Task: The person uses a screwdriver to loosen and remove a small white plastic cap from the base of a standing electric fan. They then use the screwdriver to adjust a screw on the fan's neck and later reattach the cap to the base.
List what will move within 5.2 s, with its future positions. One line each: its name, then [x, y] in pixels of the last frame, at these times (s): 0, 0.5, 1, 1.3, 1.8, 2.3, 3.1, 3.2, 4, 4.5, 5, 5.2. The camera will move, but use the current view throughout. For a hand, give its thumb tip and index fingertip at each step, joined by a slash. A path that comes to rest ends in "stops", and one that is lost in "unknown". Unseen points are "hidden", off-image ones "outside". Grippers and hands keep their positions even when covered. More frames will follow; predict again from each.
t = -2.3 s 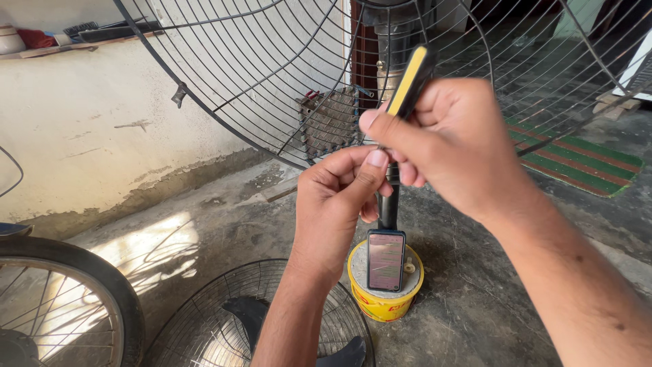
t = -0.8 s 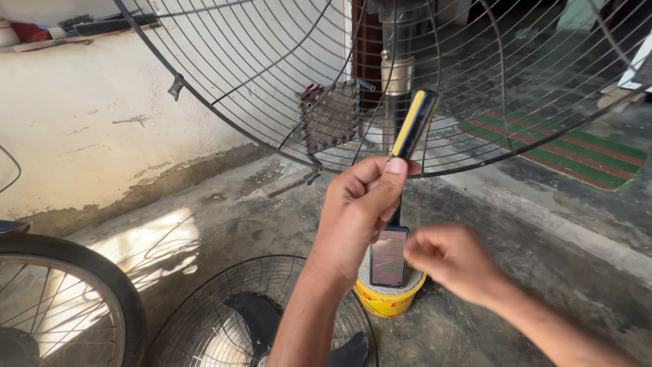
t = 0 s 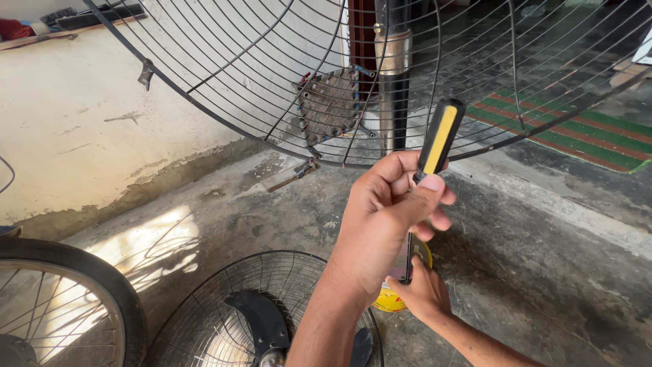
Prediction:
black and yellow screwdriver: [424, 173] [419, 95] [334, 94] [328, 103] [320, 109] [318, 115] [311, 118] [315, 117] [372, 194] [432, 143] [435, 131] [445, 105]
left hand: [437, 178]/[444, 170] [462, 84]/[431, 69] [365, 88]/[329, 85] [361, 95]/[329, 92] [350, 102]/[315, 94] [346, 107]/[316, 105] [339, 111]/[310, 106] [346, 112]/[315, 112] [410, 187]/[376, 175] [401, 161]/[398, 128] [428, 162]/[450, 171] [424, 140]/[467, 164]
right hand: [387, 280]/[409, 266] [389, 281]/[403, 268] [389, 276]/[395, 273] [387, 273]/[395, 273] [389, 261]/[394, 265] [393, 256]/[397, 266] [397, 258]/[398, 263] [397, 259]/[400, 257] [442, 114]/[377, 153] [473, 77]/[435, 76] [475, 77]/[447, 74] [443, 99]/[404, 123]

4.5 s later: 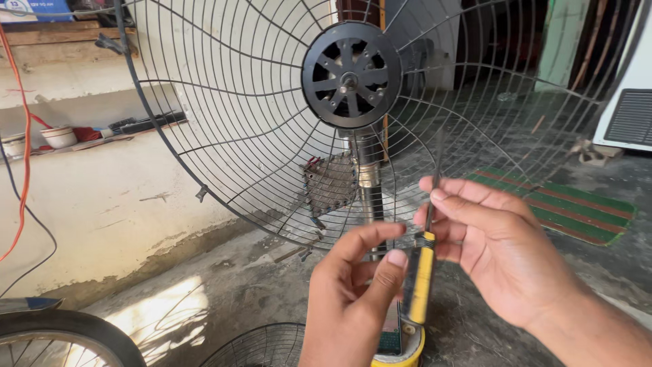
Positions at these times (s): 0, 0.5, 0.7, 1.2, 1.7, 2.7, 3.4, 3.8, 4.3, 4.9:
black and yellow screwdriver: [427, 236] [427, 231] [431, 216] [468, 171] [475, 189] [501, 181] [491, 160] [420, 199] [406, 236] [413, 223]
left hand: [405, 253]/[402, 228] [423, 253]/[440, 258] [419, 240]/[450, 255] [396, 159]/[386, 137] [373, 177]/[375, 116] [373, 152]/[369, 146] [363, 149]/[366, 142] [356, 162]/[378, 163] [381, 189]/[397, 193] [403, 192]/[421, 195]
right hand: [449, 197]/[426, 191] [449, 201]/[433, 193] [430, 213]/[406, 223] [473, 176]/[450, 173] [483, 202]/[475, 185] [506, 198]/[490, 182] [479, 180]/[470, 152] [418, 215]/[407, 196] [426, 273]/[415, 266] [394, 332]/[396, 312]

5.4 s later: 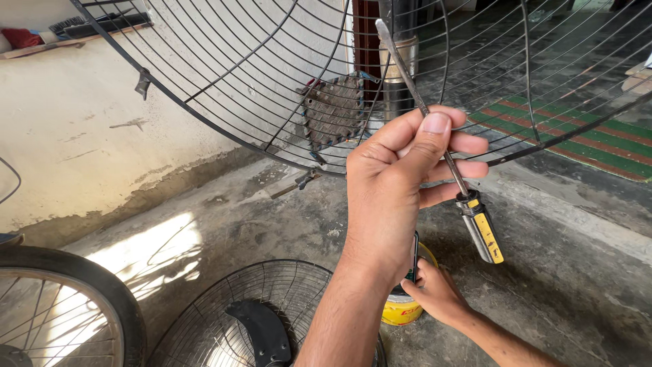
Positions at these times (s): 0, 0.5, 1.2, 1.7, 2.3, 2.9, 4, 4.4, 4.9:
black and yellow screwdriver: [452, 168] [448, 164] [434, 177] [439, 69] [380, 101] [389, 103] [386, 115] [384, 119] [381, 122]
left hand: [439, 118]/[463, 117] [432, 113]/[456, 118] [411, 107]/[444, 120] [416, 89]/[425, 71] [353, 121]/[368, 117] [374, 109]/[386, 104] [376, 126]/[382, 121] [373, 129]/[377, 124] [367, 133]/[373, 124]
right hand: [402, 283]/[406, 270] [388, 283]/[416, 260] [404, 282]/[408, 261] [400, 279]/[399, 255] [396, 282]/[398, 257] [389, 276]/[399, 259] [395, 273]/[403, 259] [399, 282]/[403, 258] [405, 278]/[402, 265]

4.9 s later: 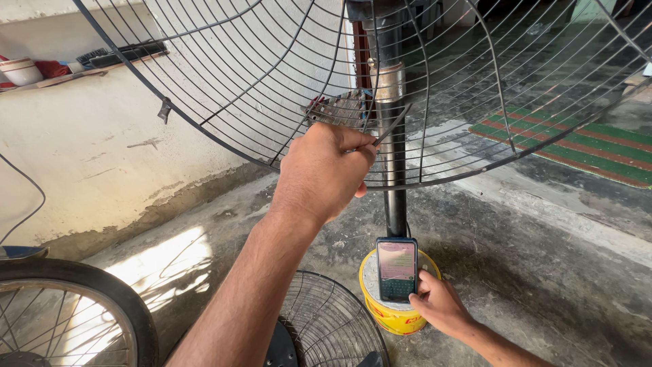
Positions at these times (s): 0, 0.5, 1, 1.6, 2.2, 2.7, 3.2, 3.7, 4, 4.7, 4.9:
black and yellow screwdriver: [378, 142] [378, 145] [383, 144] [203, 174] [218, 157] [224, 172] [230, 174] [217, 163] [217, 168] [218, 173] [218, 174]
left hand: [365, 152]/[371, 144] [362, 154]/[370, 149] [372, 154]/[378, 147] [327, 125]/[350, 118] [327, 143]/[327, 140] [333, 159]/[347, 155] [333, 163]/[348, 162] [331, 148]/[359, 140] [330, 155]/[360, 145] stops
right hand: [411, 297]/[409, 284] [411, 298]/[410, 290] [393, 294]/[411, 276] [398, 295]/[406, 286] [404, 298]/[405, 283] [403, 302]/[406, 285] [402, 299]/[407, 283] [403, 294]/[404, 286] [403, 292]/[403, 286] [400, 303]/[407, 287] [396, 300]/[406, 279]

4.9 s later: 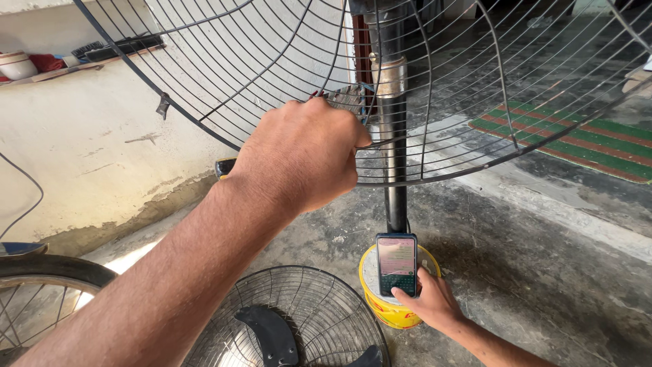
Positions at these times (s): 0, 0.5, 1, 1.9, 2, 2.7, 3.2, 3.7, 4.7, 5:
black and yellow screwdriver: [225, 168] [228, 170] [225, 175] [228, 177] [228, 177] [231, 179] [210, 151] [365, 117] [364, 113] [320, 150]
left hand: [332, 148]/[358, 143] [339, 148]/[362, 144] [337, 154]/[359, 151] [338, 156]/[362, 152] [337, 158]/[361, 154] [337, 161]/[361, 156] [327, 117]/[372, 112] [321, 133]/[357, 118] [342, 127]/[350, 122] [337, 135]/[366, 125]
right hand: [397, 292]/[406, 272] [392, 286]/[412, 271] [407, 288]/[408, 283] [404, 296]/[410, 286] [404, 295]/[410, 285] [393, 292]/[409, 281] [412, 287]/[414, 276] [415, 290]/[416, 278] [409, 285]/[413, 282] [413, 280]/[414, 282]

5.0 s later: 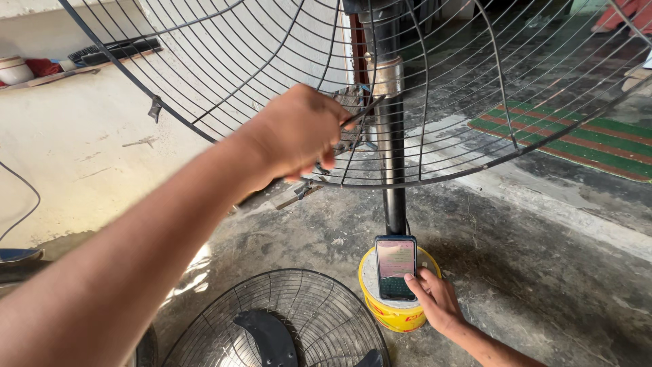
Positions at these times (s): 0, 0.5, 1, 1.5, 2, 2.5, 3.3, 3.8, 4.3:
black and yellow screwdriver: [311, 151] [305, 154] [349, 118] [345, 120] [335, 126] [292, 175] [281, 177] [312, 152] [416, 132]
left hand: [327, 135]/[357, 124] [338, 128]/[354, 127] [320, 141]/[330, 126] [305, 152]/[308, 147] [311, 148]/[326, 133] [329, 140]/[342, 150] [315, 140]/[328, 121] [339, 109]/[353, 129] [339, 73]/[321, 61]
right hand: [409, 277]/[410, 279] [410, 277]/[409, 277] [405, 279]/[405, 276] [405, 279]/[407, 280] [407, 276]/[407, 285] [406, 273]/[413, 287] [406, 269]/[404, 261] [377, 147]/[327, 181] [407, 101]/[381, 136]

